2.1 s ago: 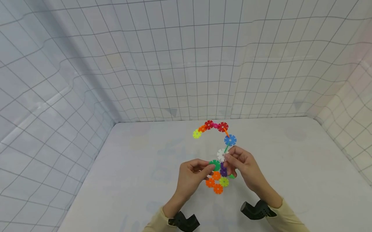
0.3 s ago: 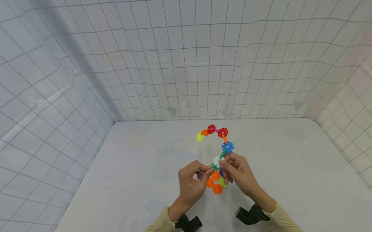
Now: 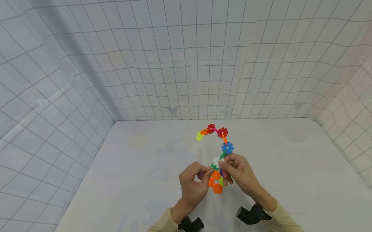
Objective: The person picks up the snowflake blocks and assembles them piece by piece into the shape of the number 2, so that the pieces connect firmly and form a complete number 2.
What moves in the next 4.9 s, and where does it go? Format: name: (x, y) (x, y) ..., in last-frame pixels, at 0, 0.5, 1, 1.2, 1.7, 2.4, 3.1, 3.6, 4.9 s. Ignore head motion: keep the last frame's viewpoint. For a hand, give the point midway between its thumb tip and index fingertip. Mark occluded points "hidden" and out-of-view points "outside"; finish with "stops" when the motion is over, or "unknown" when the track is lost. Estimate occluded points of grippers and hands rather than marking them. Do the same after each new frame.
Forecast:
multicolored snowflake block chain: (227, 148) (227, 147) (228, 141) (234, 137) (236, 135) (237, 134) (236, 136) (236, 137) (233, 141)
green snowflake block: (215, 167) (216, 166) (216, 163) (221, 157) (224, 156) (226, 156) (225, 159) (224, 160) (220, 163)
purple snowflake block: (200, 175) (200, 175) (200, 175) (200, 175) (201, 175) (208, 172) (215, 169) (217, 171) (214, 172)
left hand: (206, 170) (207, 168) (206, 165) (201, 164) (197, 175) (201, 172) (207, 170) (210, 172) (206, 170)
right hand: (214, 166) (214, 166) (215, 159) (221, 154) (224, 152) (227, 153) (226, 154) (225, 156) (220, 163)

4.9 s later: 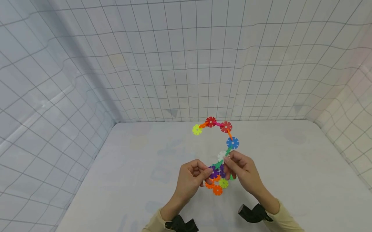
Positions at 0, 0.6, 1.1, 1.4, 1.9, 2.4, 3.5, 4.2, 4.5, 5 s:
multicolored snowflake block chain: (232, 142) (230, 141) (229, 138) (229, 136) (235, 128) (236, 126) (238, 126) (233, 130) stops
green snowflake block: (219, 164) (220, 164) (217, 161) (219, 159) (225, 150) (227, 148) (229, 147) (224, 150) (224, 151) (222, 153)
purple snowflake block: (213, 172) (215, 171) (212, 168) (213, 165) (221, 157) (222, 155) (224, 154) (219, 158) stops
orange snowflake block: (210, 185) (210, 185) (210, 185) (210, 185) (210, 185) (209, 183) (210, 167) stops
left hand: (205, 171) (206, 170) (204, 167) (204, 165) (206, 174) (203, 183) (202, 167) (204, 167) stops
right hand: (220, 163) (219, 163) (210, 173) (211, 171) (218, 162) (220, 160) (221, 158) (217, 162) (216, 163) (215, 164)

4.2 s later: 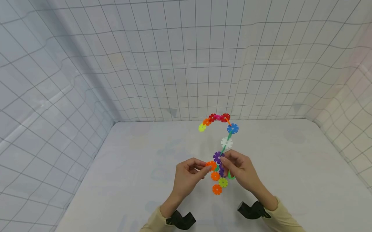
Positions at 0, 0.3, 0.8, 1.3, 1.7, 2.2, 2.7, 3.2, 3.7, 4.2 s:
multicolored snowflake block chain: (232, 129) (232, 129) (232, 130) (231, 131) (232, 131) (231, 133) (232, 132) (238, 127) (248, 123) (249, 123)
green snowflake block: (223, 150) (223, 150) (221, 152) (221, 153) (221, 154) (221, 155) (221, 153) (227, 148) (235, 142) (236, 143)
purple snowflake block: (219, 157) (218, 157) (216, 158) (216, 160) (216, 160) (215, 161) (216, 160) (221, 154) (229, 150) (229, 149)
orange snowflake block: (212, 166) (211, 166) (212, 166) (212, 168) (212, 168) (211, 168) (212, 167) (216, 163) (224, 156) (224, 157)
left hand: (203, 167) (203, 167) (205, 168) (206, 171) (206, 171) (206, 171) (206, 171) (207, 169) (211, 182) (210, 188)
right hand: (216, 161) (215, 162) (214, 164) (213, 166) (214, 167) (212, 167) (214, 167) (218, 162) (226, 156) (226, 156)

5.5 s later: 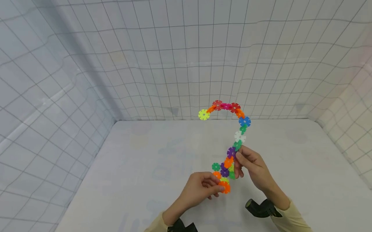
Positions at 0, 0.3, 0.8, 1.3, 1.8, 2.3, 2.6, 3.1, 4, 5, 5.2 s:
multicolored snowflake block chain: (245, 122) (245, 121) (243, 123) (241, 124) (241, 126) (243, 131) (244, 133) (246, 134) (244, 131) (239, 130) (240, 131)
green snowflake block: (237, 145) (237, 145) (233, 147) (231, 148) (230, 150) (228, 154) (228, 155) (229, 157) (229, 155) (226, 154) (226, 154)
purple snowflake block: (232, 153) (231, 152) (228, 155) (225, 156) (223, 156) (221, 160) (221, 161) (221, 162) (221, 161) stops
orange snowflake block: (228, 162) (228, 162) (224, 164) (221, 164) (219, 165) (216, 168) stops
orange snowflake block: (224, 188) (220, 179) (217, 174) (215, 173) (214, 173) (211, 174) (211, 175) (211, 176) (211, 175) stops
left hand: (217, 187) (212, 179) (209, 175) (208, 174) (207, 173) stops
right hand: (231, 159) (230, 159) (226, 161) (224, 163) (222, 164) (219, 168) (219, 169) (219, 170) (220, 169) (218, 168) (217, 167)

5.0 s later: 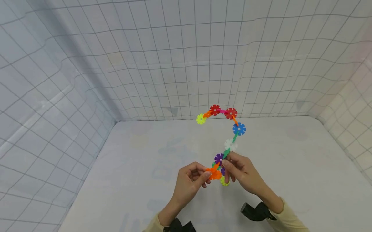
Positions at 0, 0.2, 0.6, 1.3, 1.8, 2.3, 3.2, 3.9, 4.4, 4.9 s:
multicolored snowflake block chain: (239, 129) (239, 129) (236, 129) (220, 122) (218, 120) (218, 120) (219, 121) (219, 121) (224, 123) (227, 125)
green snowflake block: (226, 153) (226, 153) (225, 151) (212, 143) (210, 142) (210, 142) (210, 141) (211, 142) (214, 144) (216, 146)
purple snowflake block: (220, 159) (219, 158) (218, 158) (207, 150) (206, 149) (206, 149) (206, 149) (206, 150) (209, 152) (211, 154)
orange snowflake block: (216, 167) (215, 166) (214, 166) (204, 157) (202, 156) (202, 157) (202, 157) (203, 157) (205, 159) (206, 161)
orange snowflake block: (212, 173) (211, 172) (210, 172) (200, 165) (199, 164) (198, 164) (198, 164) (198, 165) (200, 167) (202, 169)
yellow-green snowflake block: (224, 182) (224, 182) (224, 182) (224, 182) (223, 181) (224, 179) (221, 173) (209, 165) stops
left hand: (204, 172) (204, 172) (202, 172) (193, 165) (191, 163) (191, 164) (191, 164) (191, 165) (193, 167) (194, 168)
right hand: (218, 167) (217, 166) (216, 166) (216, 167) (218, 181) (218, 181) (218, 173) (210, 167) stops

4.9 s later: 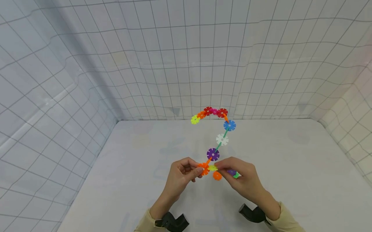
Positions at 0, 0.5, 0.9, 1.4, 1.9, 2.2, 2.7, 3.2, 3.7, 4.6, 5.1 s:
orange snowflake block: (217, 175) (217, 175) (217, 175) (217, 175) (218, 175) (219, 177) (221, 179) (223, 167) (221, 166) (221, 168) (220, 170)
right hand: (211, 170) (212, 176) (212, 175) (214, 167) (211, 176) (213, 177) (216, 179) (217, 164) (215, 165) (217, 169) (216, 170)

